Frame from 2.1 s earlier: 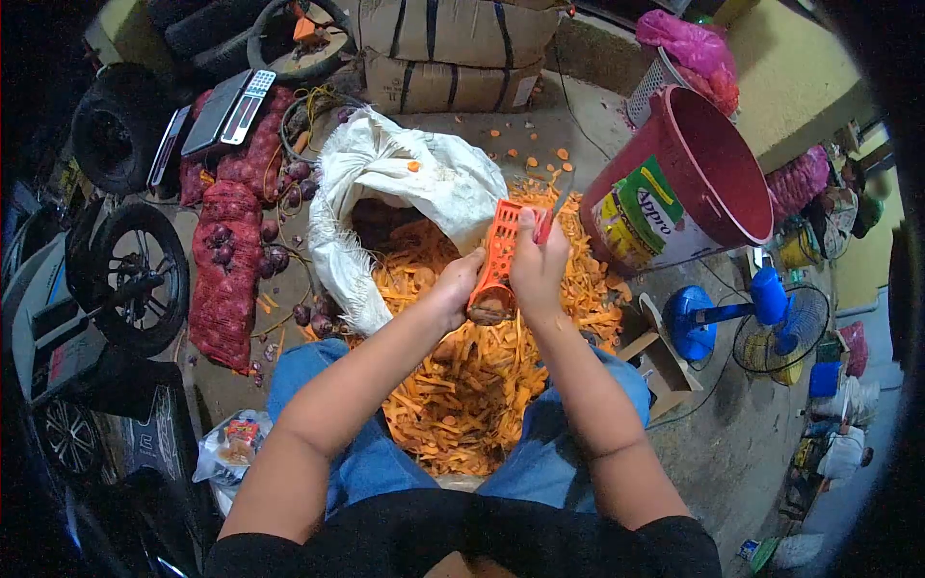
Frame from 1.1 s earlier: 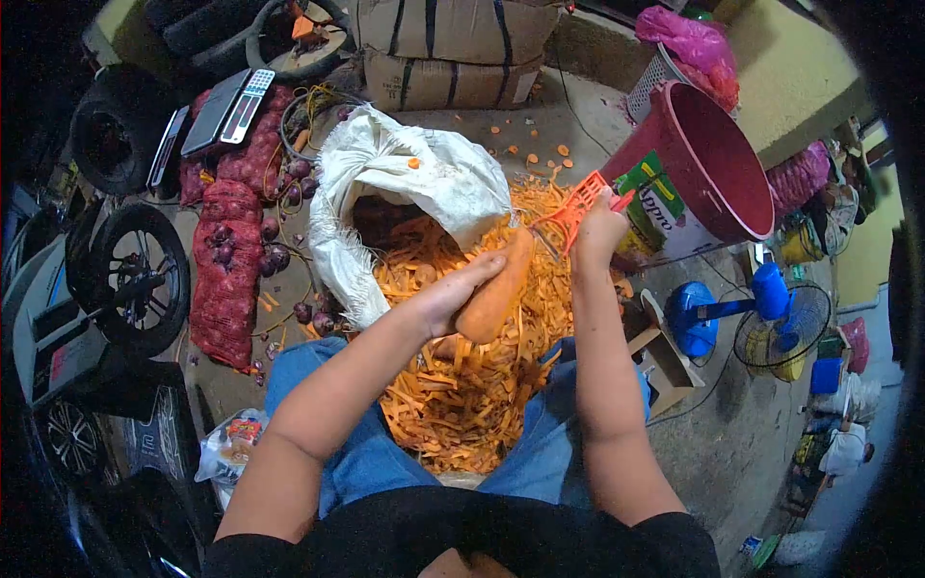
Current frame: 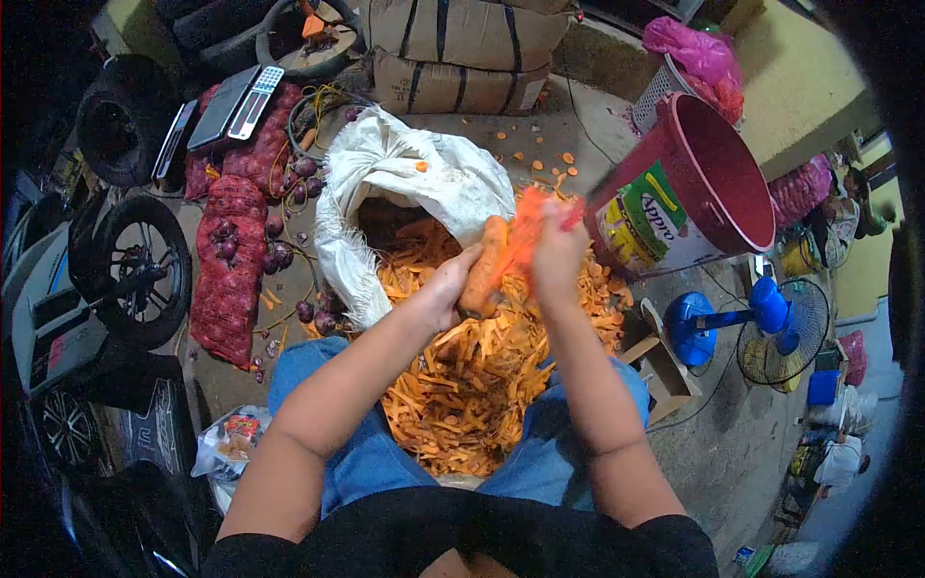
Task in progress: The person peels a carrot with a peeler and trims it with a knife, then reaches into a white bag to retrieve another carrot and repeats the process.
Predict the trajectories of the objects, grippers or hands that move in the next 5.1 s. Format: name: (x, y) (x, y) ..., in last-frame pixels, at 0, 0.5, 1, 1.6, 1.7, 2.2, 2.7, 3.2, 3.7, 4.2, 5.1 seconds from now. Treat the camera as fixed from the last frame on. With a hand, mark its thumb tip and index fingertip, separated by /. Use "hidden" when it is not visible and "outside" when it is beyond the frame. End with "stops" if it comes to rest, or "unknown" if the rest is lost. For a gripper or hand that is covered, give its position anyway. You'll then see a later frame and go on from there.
thick orange carrot: (487, 270) (497, 281) (513, 291) (511, 293) (500, 280) (518, 294) (512, 308) (515, 313) (505, 292) (490, 298) (508, 305)
orange plastic peeler: (522, 238) (586, 217) (607, 217) (607, 215) (549, 229) (611, 219) (603, 216) (589, 213) (536, 233) (540, 234) (577, 215)
red-handled knife: (577, 211) (641, 209) (656, 214) (659, 212) (609, 211) (662, 216) (649, 211) (630, 207) (584, 209) (591, 212) (613, 204)
left hand: (484, 248)/(506, 255) (498, 261)/(514, 277) (511, 266)/(525, 286) (509, 269)/(524, 281) (499, 256)/(518, 269) (512, 264)/(527, 288) (513, 272)/(524, 293) (508, 281)/(527, 302) (499, 261)/(519, 278) (484, 270)/(507, 281) (494, 282)/(517, 304)
right hand: (562, 201)/(548, 215) (612, 196)/(597, 208) (631, 201)/(617, 206) (631, 201)/(617, 206) (585, 206)/(573, 213) (635, 200)/(622, 211) (632, 199)/(623, 210) (620, 199)/(611, 209) (568, 201)/(561, 215) (577, 204)/(568, 214) (603, 200)/(592, 211)

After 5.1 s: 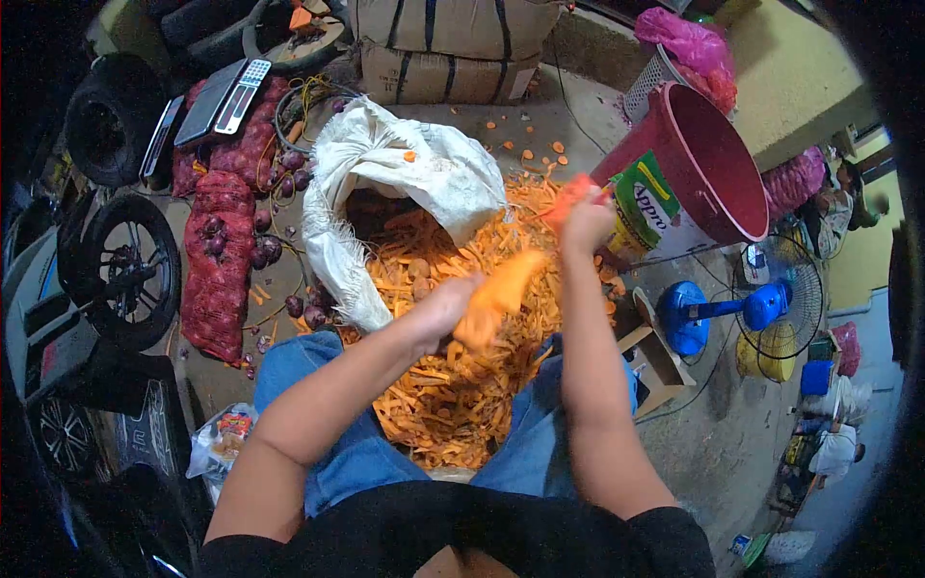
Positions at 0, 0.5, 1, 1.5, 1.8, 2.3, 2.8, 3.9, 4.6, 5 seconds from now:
thick orange carrot: (499, 296) (484, 292) (482, 294) (507, 298) (485, 282) (459, 243) (493, 248) (486, 234) (482, 247) (463, 246)
orange plastic peeler: (568, 204) (517, 235) (515, 239) (588, 219) (575, 223) (529, 268) (513, 283) (517, 293) (522, 288) (528, 278)
red-handled knife: (606, 192) (577, 208) (574, 218) (637, 215) (634, 206) (559, 232) (554, 227) (501, 252) (510, 238) (531, 236)
left hand: (484, 273)/(508, 295) (476, 260)/(500, 274) (476, 262)/(500, 278) (497, 276)/(514, 301) (488, 272)/(493, 273) (463, 234)/(471, 230) (483, 250)/(484, 228) (491, 281)/(485, 254) (490, 291)/(487, 272) (467, 292)/(457, 257)
right hand: (595, 188)/(584, 199) (562, 194)/(550, 213) (558, 205)/(547, 217) (618, 206)/(605, 217) (604, 199)/(590, 209) (540, 231)/(534, 239) (524, 231)/(507, 228) (509, 261)/(529, 258) (530, 247)/(540, 244) (534, 251)/(544, 258)

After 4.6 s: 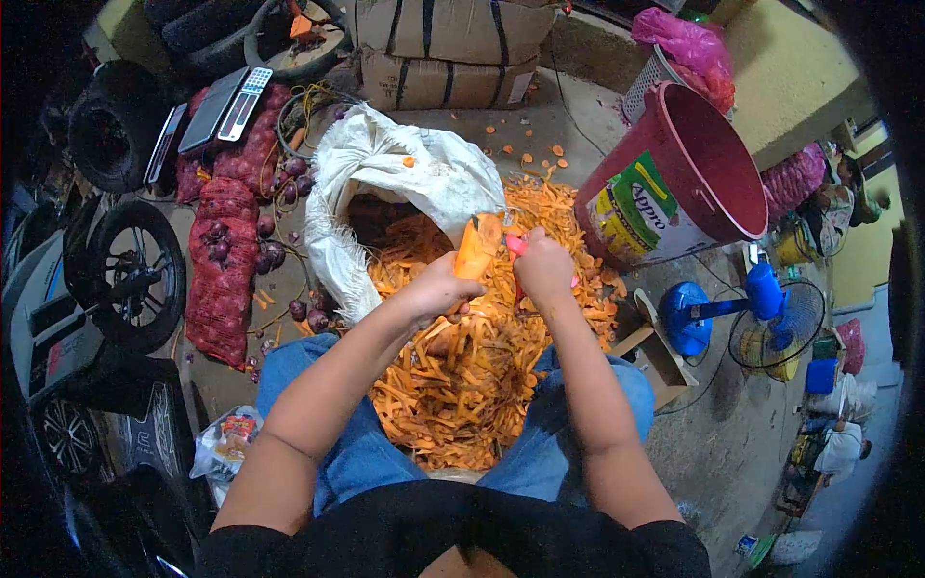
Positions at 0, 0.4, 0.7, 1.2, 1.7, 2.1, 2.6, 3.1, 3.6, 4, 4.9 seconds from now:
thick orange carrot: (477, 249) (458, 248) (463, 237) (478, 247) (506, 315) (458, 232) (475, 255) (455, 233) (457, 237) (453, 248) (466, 265)
orange plastic peeler: (519, 289) (525, 279) (502, 272) (520, 293) (534, 282) (464, 297) (511, 258) (494, 292) (509, 269) (532, 256) (543, 228)
red-handled knife: (506, 240) (528, 238) (510, 228) (513, 256) (532, 233) (537, 221) (545, 202) (477, 243) (505, 219) (550, 207) (596, 207)
left hand: (485, 291)/(483, 273) (462, 292)/(452, 259) (469, 275)/(464, 239) (482, 277)/(478, 242) (492, 317)/(502, 279) (461, 229)/(452, 203) (450, 252)/(466, 262) (434, 232)/(457, 247) (440, 238)/(461, 257) (454, 266)/(455, 255) (460, 240)/(480, 254)
right hand: (526, 248)/(536, 245) (531, 253)/(541, 259) (500, 245)/(512, 247) (510, 262)/(530, 252) (524, 257)/(535, 257) (455, 262)/(452, 245) (515, 210)/(511, 220) (492, 254)/(505, 248) (524, 230)/(536, 230) (542, 224)/(550, 228) (565, 202)/(555, 211)

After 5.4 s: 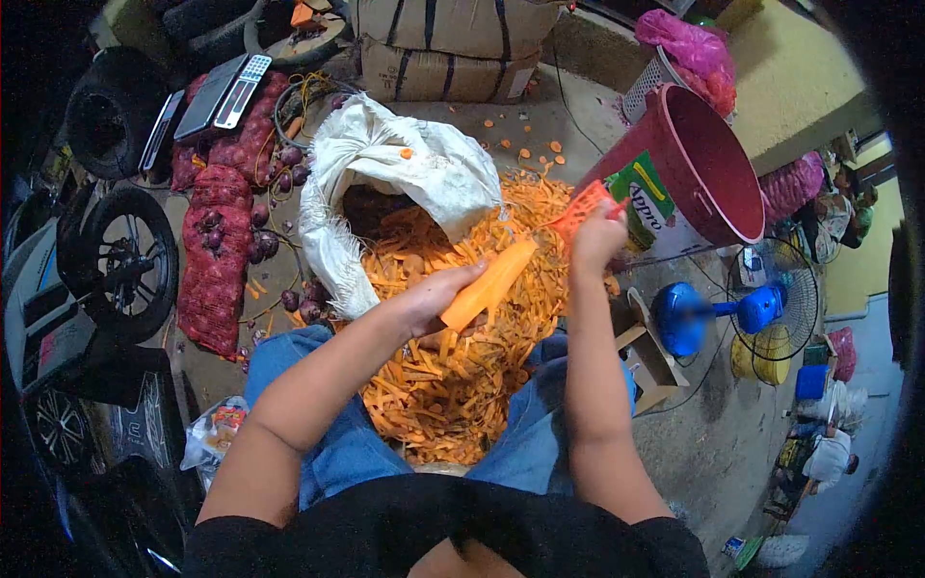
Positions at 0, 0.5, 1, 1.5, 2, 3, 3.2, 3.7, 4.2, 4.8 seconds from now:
thick orange carrot: (488, 285) (474, 290) (468, 292) (473, 277) (483, 288) (468, 291) (489, 297) (474, 288) (466, 294) (470, 280)
orange plastic peeler: (577, 212) (506, 235) (475, 255) (527, 224) (572, 214) (485, 245) (579, 211) (506, 233) (475, 257) (496, 241)
red-handled knife: (622, 207) (552, 213) (536, 214) (591, 199) (628, 204) (532, 216) (630, 203) (554, 211) (525, 216) (559, 208)
left hand: (480, 263)/(498, 287) (473, 251)/(489, 276) (469, 245)/(490, 261) (471, 249)/(487, 261) (481, 268)/(499, 282) (467, 250)/(492, 262) (482, 275)/(502, 285) (476, 260)/(496, 271) (469, 243)/(490, 257) (468, 245)/(489, 250)
right hand: (601, 197)/(594, 209) (551, 201)/(546, 213) (517, 209)/(510, 220) (563, 194)/(551, 206) (593, 195)/(584, 205) (528, 204)/(528, 214) (606, 192)/(599, 207) (548, 199)/(544, 208) (511, 212)/(509, 220) (537, 203)/(530, 212)

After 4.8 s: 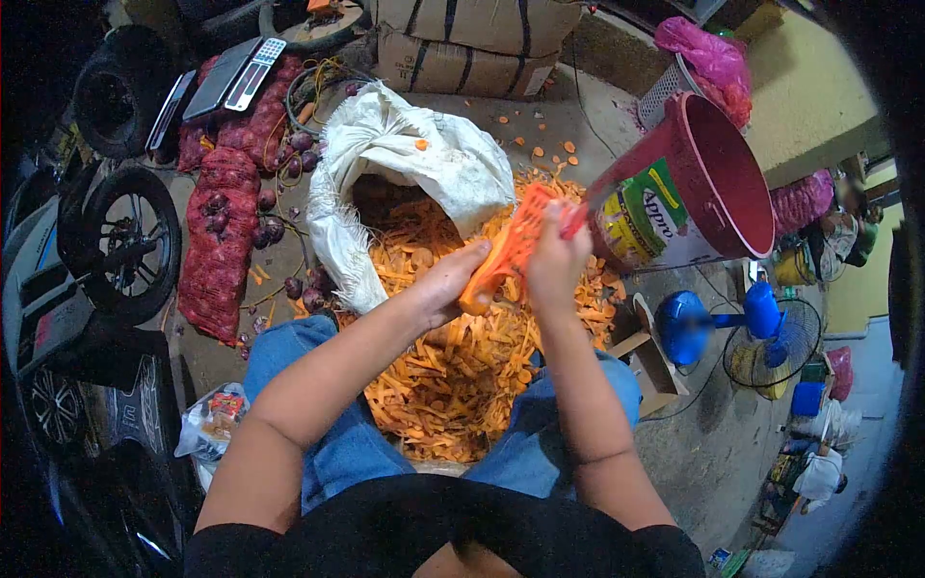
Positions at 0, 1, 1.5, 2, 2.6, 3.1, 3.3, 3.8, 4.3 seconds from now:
thick orange carrot: (486, 279) (495, 294) (477, 259) (477, 245) (477, 244) (457, 260) (441, 240) (436, 238) (461, 254)
orange plastic peeler: (516, 240) (594, 208) (575, 227) (526, 268) (503, 285) (503, 283) (497, 273) (490, 287) (508, 293)
red-handled knife: (582, 211) (647, 207) (628, 199) (538, 232) (504, 245) (518, 230) (527, 221) (522, 225) (528, 233)
left hand: (486, 242)/(507, 249) (491, 263)/(508, 281) (475, 279)/(474, 250) (480, 264)/(473, 243) (480, 266)/(473, 242) (482, 257)/(477, 251) (436, 204)/(446, 213) (418, 198)/(436, 211) (421, 185)/(426, 194)
right hand: (561, 204)/(553, 213) (628, 194)/(620, 203) (611, 195)/(605, 204) (543, 234)/(546, 239) (508, 262)/(516, 256) (498, 247)/(494, 251) (498, 233)/(484, 236) (499, 235)/(477, 242) (500, 250)/(483, 260)

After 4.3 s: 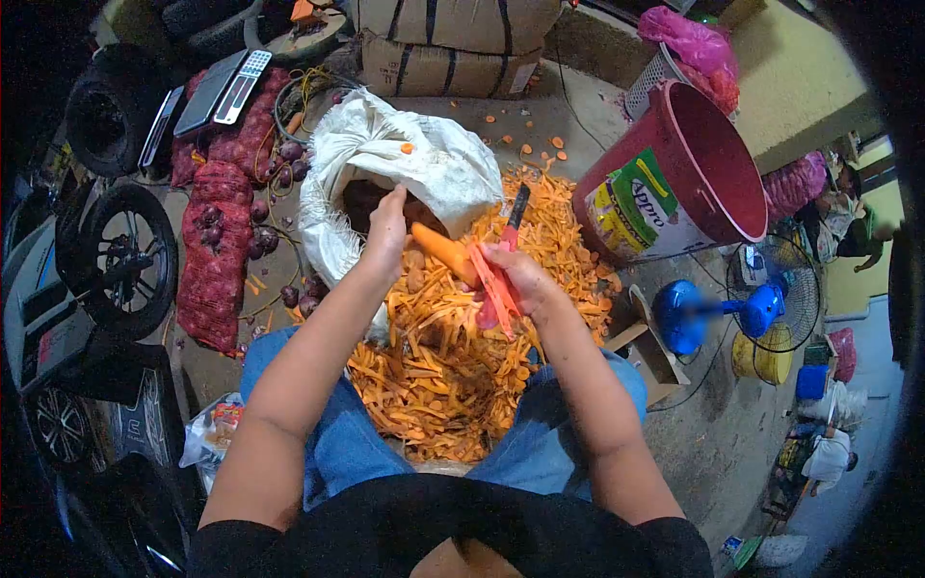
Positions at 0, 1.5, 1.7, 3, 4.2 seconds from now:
orange plastic peeler: (494, 289) (528, 267) (518, 282) (527, 262) (501, 229)
red-handled knife: (512, 228) (527, 228) (505, 248) (531, 221) (558, 195)
tapered orange carrot: hidden hidden hidden (407, 212) (482, 249)
left hand: (403, 188)/(410, 196) (386, 227)/(382, 228) (379, 219)/(371, 217) (414, 176)/(428, 198) (475, 229)/(502, 234)
right hand: (484, 247)/(469, 258) (527, 240)/(526, 240) (513, 258)/(518, 259) (531, 236)/(532, 231) (532, 191)/(520, 206)

